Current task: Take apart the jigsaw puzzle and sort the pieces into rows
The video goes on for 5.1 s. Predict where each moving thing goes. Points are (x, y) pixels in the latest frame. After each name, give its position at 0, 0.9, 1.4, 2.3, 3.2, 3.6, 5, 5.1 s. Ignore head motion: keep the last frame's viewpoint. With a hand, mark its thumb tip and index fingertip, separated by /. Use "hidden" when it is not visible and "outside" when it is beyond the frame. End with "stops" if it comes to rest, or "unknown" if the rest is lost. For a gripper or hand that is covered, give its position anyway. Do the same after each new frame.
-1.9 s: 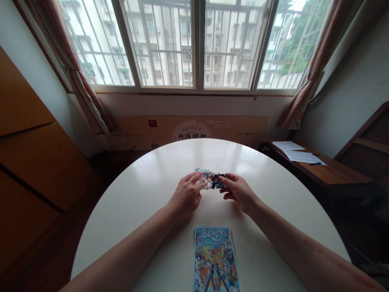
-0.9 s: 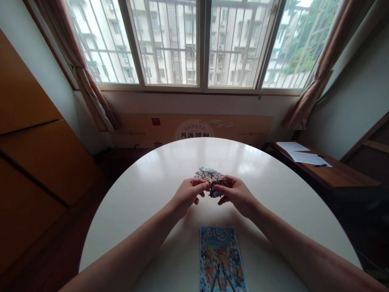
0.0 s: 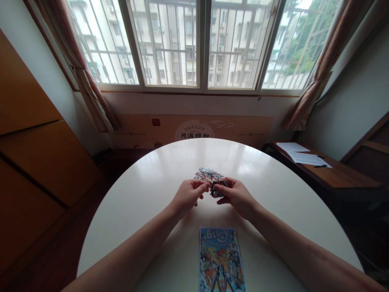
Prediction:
joined jigsaw puzzle section: (217, 188) (220, 182) (214, 186) (218, 185) (222, 177) (217, 181) (221, 178) (221, 179)
left hand: (212, 186)/(211, 191) (213, 188)/(211, 192) (208, 186)/(207, 189) (212, 186)/(209, 191) (201, 179)/(201, 179) (212, 185)/(211, 189) (211, 185)/(211, 187) (217, 189)/(216, 192)

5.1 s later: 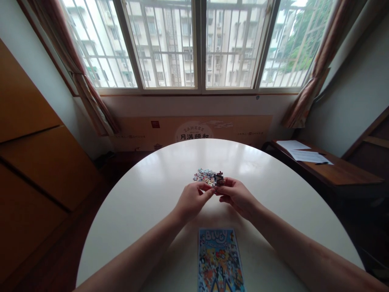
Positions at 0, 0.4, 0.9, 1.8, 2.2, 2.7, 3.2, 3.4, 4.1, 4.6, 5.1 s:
joined jigsaw puzzle section: (219, 180) (215, 183) (218, 178) (222, 172) (218, 177) (211, 185) (211, 187) (210, 187) (212, 188) (209, 192) (207, 198)
left hand: (215, 191)/(214, 193) (212, 192)/(211, 195) (191, 184)/(190, 187) (203, 185)/(204, 189) (197, 179)/(197, 178) (210, 185)/(210, 187) (209, 184)/(209, 187) (209, 185)/(209, 188) (197, 180)/(197, 177) (208, 186)/(208, 188) (206, 190)/(204, 194)
right hand: (215, 189)/(217, 186) (213, 186)/(214, 188) (216, 184)/(216, 185) (219, 178)/(219, 180) (215, 183)/(216, 184) (209, 190)/(211, 194) (209, 189)/(211, 194) (209, 190)/(210, 195) (212, 186)/(214, 192) (206, 196)/(210, 201) (206, 200)/(211, 206)

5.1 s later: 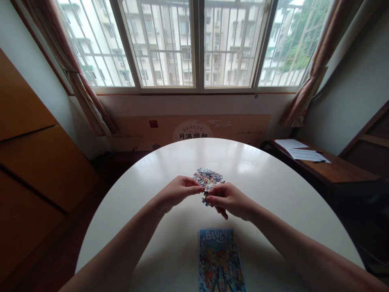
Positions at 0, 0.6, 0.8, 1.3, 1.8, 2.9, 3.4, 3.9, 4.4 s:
joined jigsaw puzzle section: (207, 198) (209, 202) (207, 208) (214, 193) (212, 190) (217, 188) (213, 186) hidden hidden
left hand: (206, 190)/(203, 194) (204, 183)/(203, 186) (192, 174)/(192, 177) (190, 178)/(189, 176) (211, 189)/(212, 193) (192, 180)/(192, 182) (211, 189)/(212, 190) (197, 182)/(199, 185) (190, 175)/(190, 178)
right hand: (206, 200)/(211, 206) (206, 201)/(210, 207) (206, 206)/(208, 211) (211, 191)/(214, 196) (212, 188)/(212, 192) (215, 183)/(217, 186) (213, 187)/(211, 188) (213, 191)/(211, 185) (217, 186)/(216, 185)

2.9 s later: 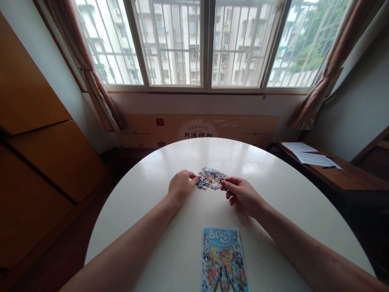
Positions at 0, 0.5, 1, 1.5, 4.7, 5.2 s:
left hand: (197, 178)/(197, 180) (216, 187)/(217, 189) (203, 180)/(204, 183) (195, 173)/(195, 176) unknown
right hand: (221, 181)/(222, 185) (218, 185)/(217, 187) (218, 189)/(217, 183) (222, 185)/(221, 183) unknown

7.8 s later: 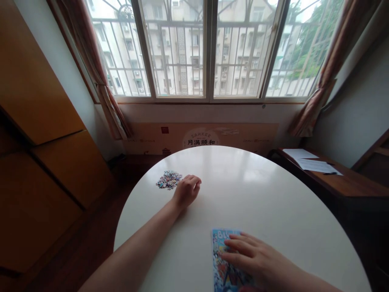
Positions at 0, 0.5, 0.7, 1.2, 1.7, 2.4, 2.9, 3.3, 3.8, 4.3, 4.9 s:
pile of loose jigsaw pieces: (169, 180) (169, 180) (169, 180) (169, 180) (169, 180) (169, 180) (169, 180) (169, 180) (169, 180) (171, 179) (183, 182)
Bluey picture card: (233, 263) (218, 244) (218, 221) (225, 261) (224, 269) (223, 268) (225, 263) stops
left hand: (198, 182)/(202, 185) (208, 183)/(209, 189) (202, 182)/(203, 188) (216, 205)/(209, 209) (217, 204)/(206, 206) (217, 199)/(206, 203) (217, 197)/(210, 203) (218, 197)/(212, 203) (198, 177)/(194, 183) (168, 170)/(171, 169) (186, 175)/(188, 176)
right hand: outside/(221, 262) (228, 271)/(208, 242) (224, 241)/(210, 221) (232, 285)/(217, 271) (234, 286)/(221, 286) (231, 259)/(223, 249) (227, 190)/(227, 196) (225, 181)/(224, 186) (236, 174)/(233, 180) (223, 218)/(221, 218) (232, 180)/(231, 185)

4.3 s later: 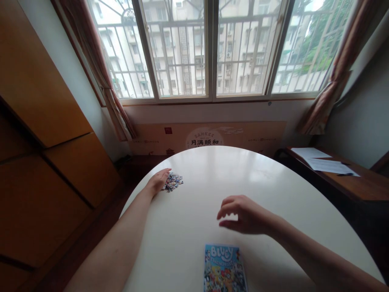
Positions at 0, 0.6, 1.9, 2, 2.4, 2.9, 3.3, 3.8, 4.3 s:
pile of loose jigsaw pieces: (171, 181) (183, 184) (222, 206) (222, 206) (222, 206) (222, 206) (226, 207) (229, 206) (220, 205)
left hand: (168, 171)/(172, 170) (186, 176)/(189, 177) (217, 190)/(221, 183) (223, 199)/(227, 189) (219, 192)/(226, 190) (218, 195)/(218, 186) (233, 219)/(232, 192) (230, 203)/(236, 204) (215, 181)/(222, 184)
right hand: (221, 225)/(219, 224) (233, 183)/(232, 188) (241, 205)/(235, 207) (240, 204)/(235, 206) (241, 206)/(238, 209) (239, 202)/(236, 201) (238, 196)/(235, 196) (245, 205)/(234, 191) (234, 204)/(228, 203)

